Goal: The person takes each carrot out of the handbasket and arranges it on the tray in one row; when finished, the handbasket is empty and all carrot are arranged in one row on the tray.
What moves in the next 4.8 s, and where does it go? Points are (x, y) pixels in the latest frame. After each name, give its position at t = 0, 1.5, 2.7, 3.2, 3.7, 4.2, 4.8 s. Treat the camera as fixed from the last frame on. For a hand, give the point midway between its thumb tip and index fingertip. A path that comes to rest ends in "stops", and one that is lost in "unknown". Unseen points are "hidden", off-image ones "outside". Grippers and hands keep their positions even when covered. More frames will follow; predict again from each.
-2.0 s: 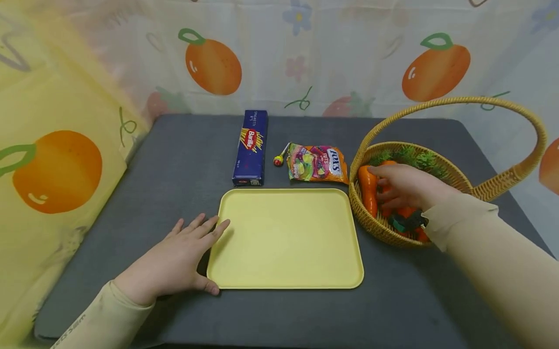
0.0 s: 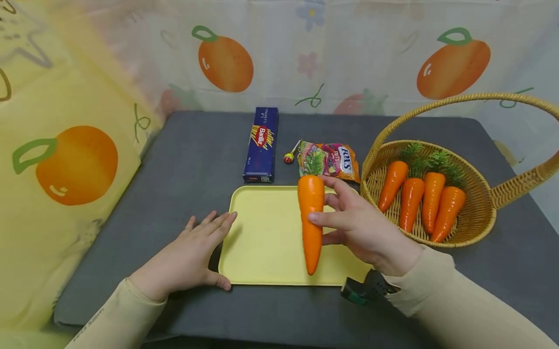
orange toy carrot with green leaves: (312, 216) (237, 237) (250, 236) stops
right hand: (304, 195) (234, 218) (309, 180) (411, 151) (430, 159) (409, 160) (389, 155)

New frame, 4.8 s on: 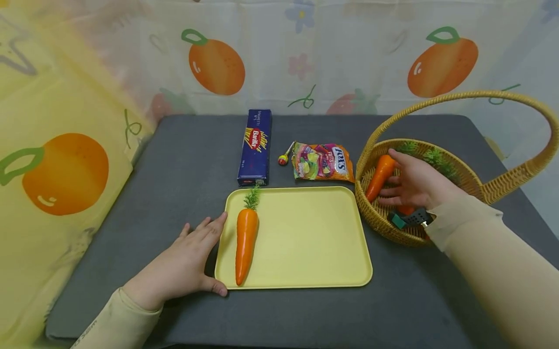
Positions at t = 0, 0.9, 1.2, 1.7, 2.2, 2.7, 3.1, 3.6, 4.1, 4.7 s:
orange toy carrot with green leaves: (381, 175) (380, 171) (379, 166) (395, 164) (398, 178) (365, 203) (324, 213) (289, 223) (274, 232) (266, 240)
right hand: (382, 154) (378, 164) (379, 158) (390, 155) (395, 168) (360, 188) (320, 196) (283, 209) (269, 218) (258, 226)

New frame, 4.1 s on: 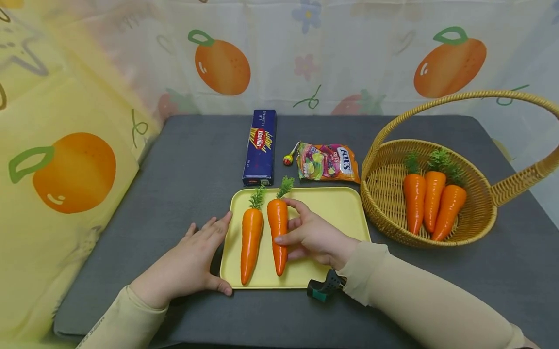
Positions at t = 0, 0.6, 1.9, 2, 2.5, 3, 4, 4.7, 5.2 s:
orange toy carrot with green leaves: (279, 232) (271, 240) (281, 238) stops
orange toy carrot with green leaves: (414, 200) (414, 200) (414, 200) (414, 200) (414, 200) (414, 200) (414, 200) (410, 196) (394, 190)
right hand: (274, 218) (263, 226) (289, 210) (293, 206) (326, 182) (388, 159) (453, 160) (432, 161) (409, 158)

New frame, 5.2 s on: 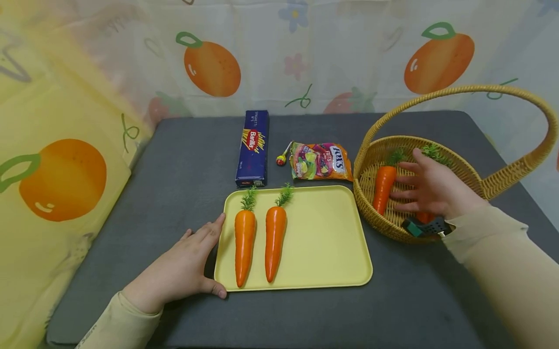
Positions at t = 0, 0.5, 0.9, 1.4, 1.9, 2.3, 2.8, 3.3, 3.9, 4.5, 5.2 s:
orange toy carrot with green leaves: (383, 188) (376, 185) (372, 182) (373, 178) (380, 174) (386, 180) (372, 210) (339, 232) (306, 233) (299, 241) (300, 240)
right hand: (401, 155) (380, 155) (368, 167) (367, 166) (375, 157) (380, 162) (366, 190) (333, 212) (299, 216) (289, 224) (297, 220)

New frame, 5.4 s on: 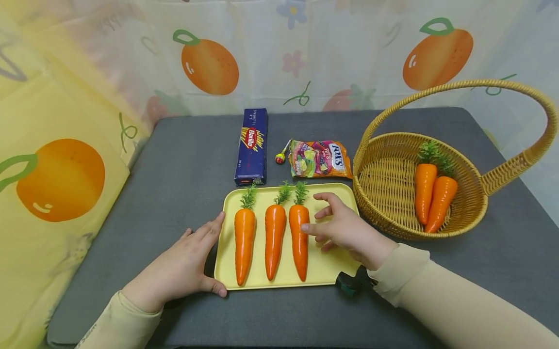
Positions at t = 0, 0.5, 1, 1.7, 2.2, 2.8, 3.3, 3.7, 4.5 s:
orange toy carrot with green leaves: (425, 189) (425, 189) (425, 189) (425, 189) (425, 189) (415, 183) (393, 170) (387, 163) (380, 163)
right hand: (302, 212) (324, 183) (380, 153) (441, 142) (455, 149) (437, 148) (412, 145) (400, 144) (383, 150)

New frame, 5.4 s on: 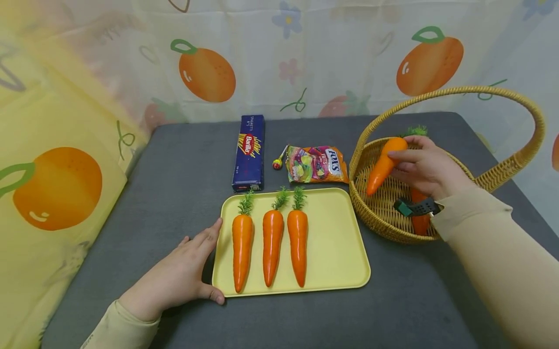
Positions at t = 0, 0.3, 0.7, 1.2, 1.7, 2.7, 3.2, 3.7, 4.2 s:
orange toy carrot with green leaves: (387, 163) (394, 174) (372, 209) (335, 236) (318, 239) (321, 241) stops
right hand: (388, 145) (397, 154) (372, 185) (328, 212) (310, 218) (312, 221) (361, 189) (447, 159) (456, 157)

